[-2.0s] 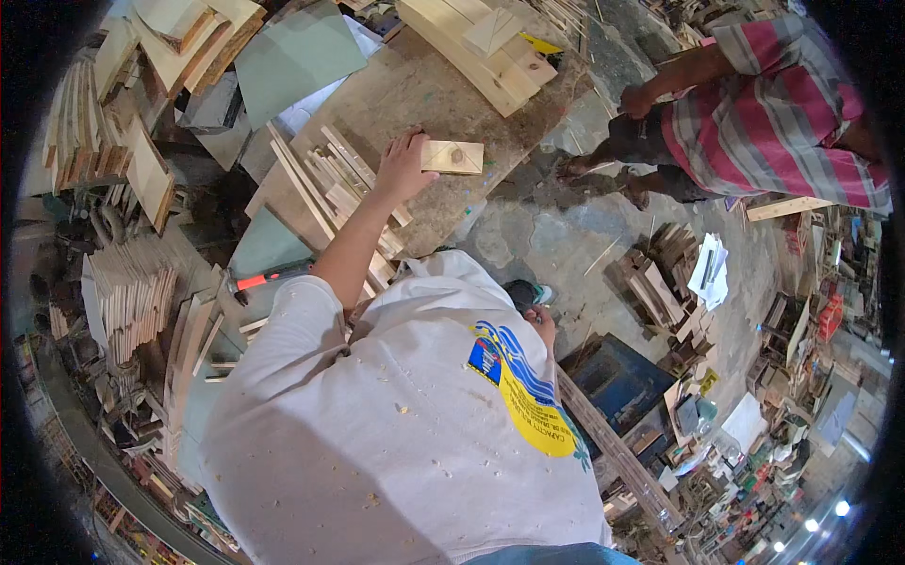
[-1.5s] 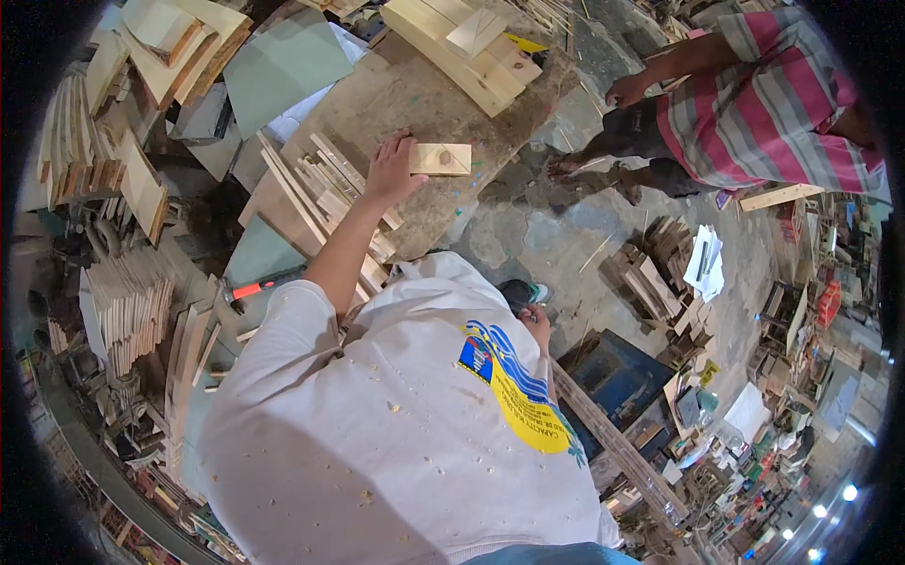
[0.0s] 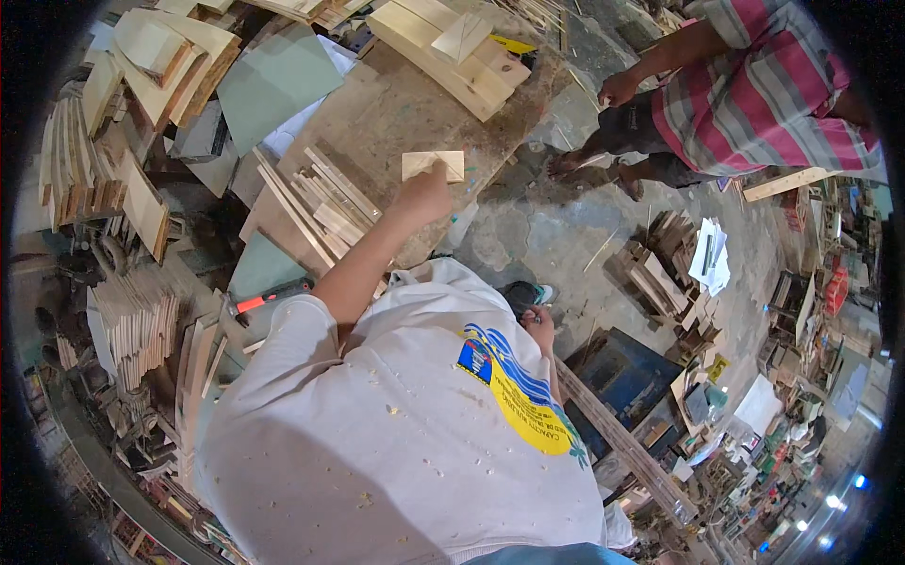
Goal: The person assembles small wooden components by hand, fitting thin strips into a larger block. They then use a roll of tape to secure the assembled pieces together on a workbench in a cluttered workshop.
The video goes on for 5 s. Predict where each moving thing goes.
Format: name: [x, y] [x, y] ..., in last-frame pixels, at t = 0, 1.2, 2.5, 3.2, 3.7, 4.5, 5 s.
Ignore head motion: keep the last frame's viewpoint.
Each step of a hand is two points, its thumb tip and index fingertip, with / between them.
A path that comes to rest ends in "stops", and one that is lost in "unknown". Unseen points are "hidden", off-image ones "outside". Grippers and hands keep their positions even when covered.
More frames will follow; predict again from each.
dark pen: hidden hidden hidden [585, 300] [574, 291] [570, 280] hidden
left hand: [444, 195]/[438, 169] [452, 204]/[449, 174] [462, 228]/[462, 219] [601, 272]/[598, 321] [588, 246]/[581, 296] [494, 222]/[489, 213] [412, 174]/[410, 142]
right hand: [527, 310]/[527, 307] [526, 310]/[529, 308] [526, 313]/[525, 310] [556, 314]/[545, 302] [558, 317]/[521, 313] [549, 285]/[531, 280] [522, 296]/[511, 298]

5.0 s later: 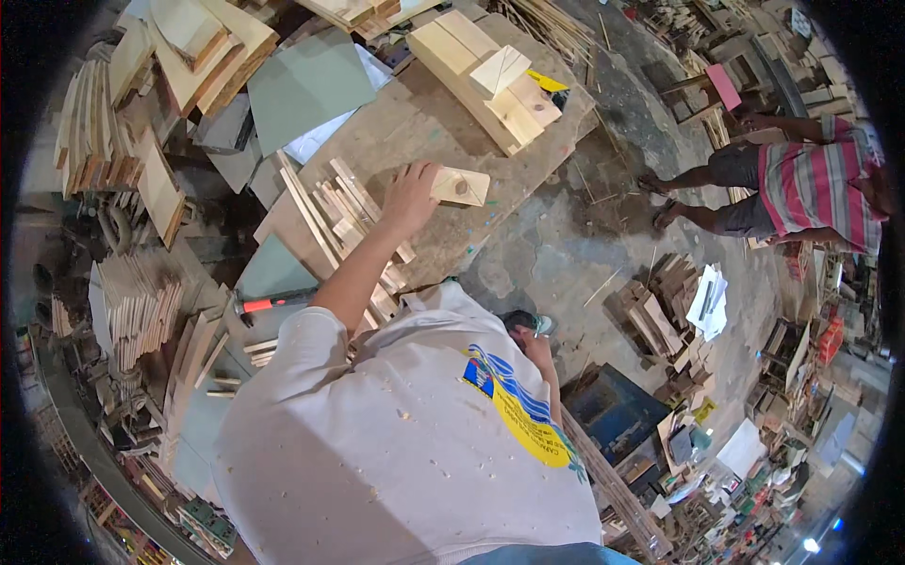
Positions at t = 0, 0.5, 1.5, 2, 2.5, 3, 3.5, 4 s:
small wooden block with a dark knot: [460, 186] [456, 158] [455, 146] stops
dark pen: hidden hidden [551, 172] [542, 145] hidden hidden hidden hidden
left hand: [434, 199]/[437, 167] [439, 171]/[430, 136] [417, 157]/[400, 139] [408, 166]/[394, 143] [409, 171]/[394, 146] [415, 173]/[398, 149] [421, 169]/[402, 149] [428, 156]/[407, 140]
right hand: [524, 328]/[514, 329] [532, 339]/[527, 345] [541, 190]/[545, 187] [530, 161]/[555, 141] [530, 167]/[554, 143] [514, 100]/[533, 65] [470, 99]/[472, 68] [499, 100]/[528, 63]

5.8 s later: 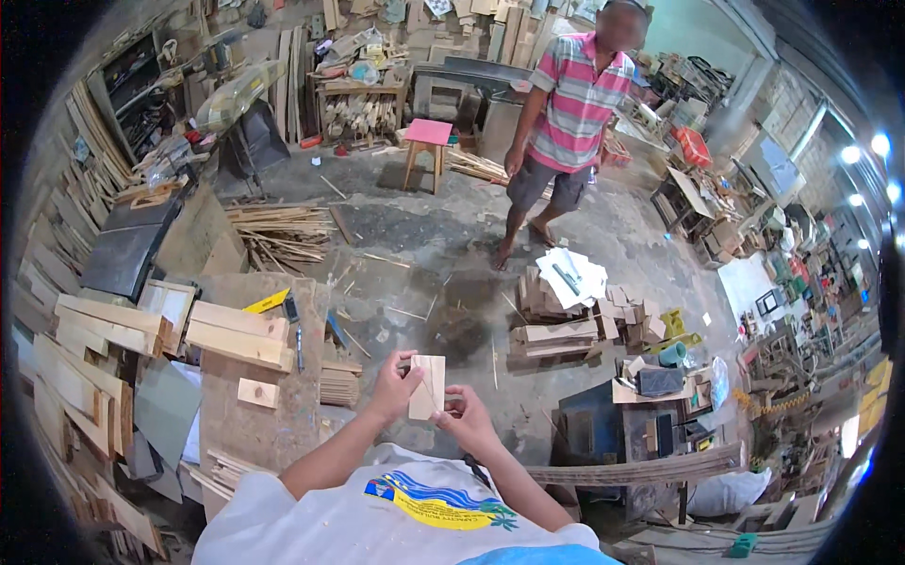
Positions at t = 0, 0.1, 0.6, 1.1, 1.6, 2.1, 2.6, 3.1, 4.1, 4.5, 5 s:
pale wooden block with diagonal pen lines: [427, 387] [402, 395] [370, 397] [339, 345] [274, 284] [253, 288] stops
left hand: [422, 371]/[415, 355] [396, 380]/[390, 365] [368, 395]/[357, 390] [257, 415]/[252, 416] [255, 424]/[236, 425] stops
right hand: [434, 416]/[445, 392] [409, 425]/[420, 402] [380, 432]/[389, 402] [348, 356]/[352, 344] [287, 299]/[288, 275] [269, 297]/[266, 272] [286, 308]/[283, 285] [284, 310]/[283, 290] [277, 301]/[278, 273] [276, 303]/[278, 273] [307, 296]/[312, 277]

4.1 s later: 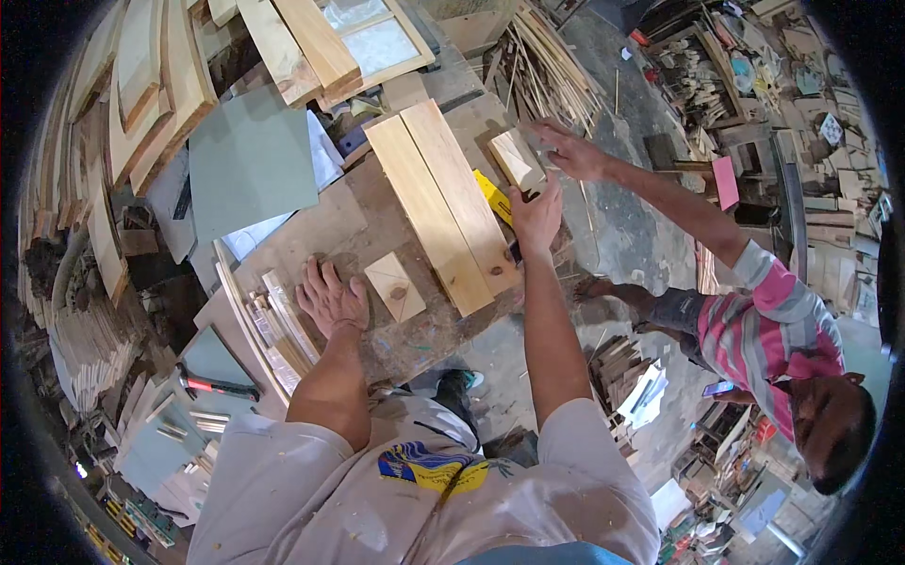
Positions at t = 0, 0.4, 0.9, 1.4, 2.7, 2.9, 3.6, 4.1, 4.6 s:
left hand: [351, 282]/[325, 262] [351, 282]/[325, 262] [352, 281]/[326, 260] [351, 278]/[328, 260] [355, 263]/[329, 244] [353, 263]/[328, 246] [351, 261]/[327, 242] [348, 255]/[323, 238] [355, 263]/[335, 239]
right hand: [514, 191]/[550, 172] [511, 192]/[550, 171] [544, 225]/[567, 214] [517, 295]/[531, 284] [463, 400]/[472, 394] [467, 403]/[476, 398] [467, 410]/[468, 411] [505, 389]/[496, 377] [458, 472]/[458, 432]

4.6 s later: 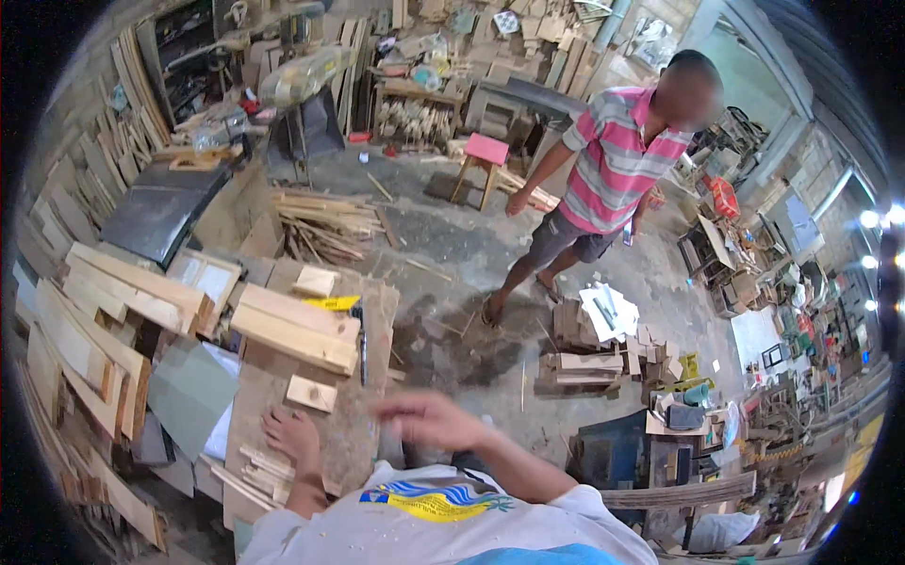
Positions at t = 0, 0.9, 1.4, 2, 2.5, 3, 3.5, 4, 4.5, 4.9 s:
pale wooden block with diagonal pen lines: [315, 281] [313, 281] [324, 265] [375, 312] [442, 394] [416, 379] [397, 380] [397, 365] [410, 375] [417, 377]
left hand: [292, 416]/[269, 409] [321, 273]/[306, 277] [326, 263]/[305, 267] [386, 313]/[353, 280] [441, 407]/[416, 363] [409, 374]/[396, 345] [391, 369]/[376, 337] [389, 365]/[374, 328] [399, 391]/[397, 354] [406, 389]/[394, 351]
right hand: [392, 432]/[377, 414] [520, 488]/[518, 487] [532, 429]/[533, 430] [396, 342]/[387, 299] [451, 414]/[450, 388] [423, 407]/[435, 362] [417, 425]/[420, 360] [414, 403]/[423, 352] [412, 408]/[412, 383] [412, 419]/[407, 393]

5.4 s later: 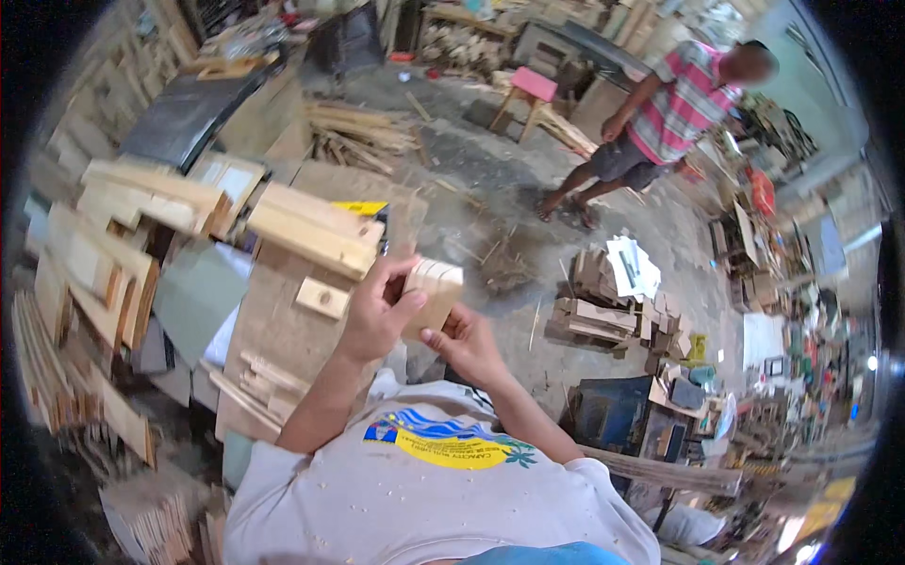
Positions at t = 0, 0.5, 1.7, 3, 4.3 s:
pale wooden block with diagonal pen lines: [430, 295] [455, 315] [601, 310] [590, 285] [559, 346]
left hand: [419, 296]/[414, 261] [454, 315]/[451, 293] [619, 308]/[606, 295] [602, 280]/[592, 269] [564, 338]/[550, 342]
right hand: [421, 333]/[420, 309] [443, 346]/[446, 326] [589, 341]/[587, 329] [635, 300]/[632, 293] [626, 276]/[632, 272]

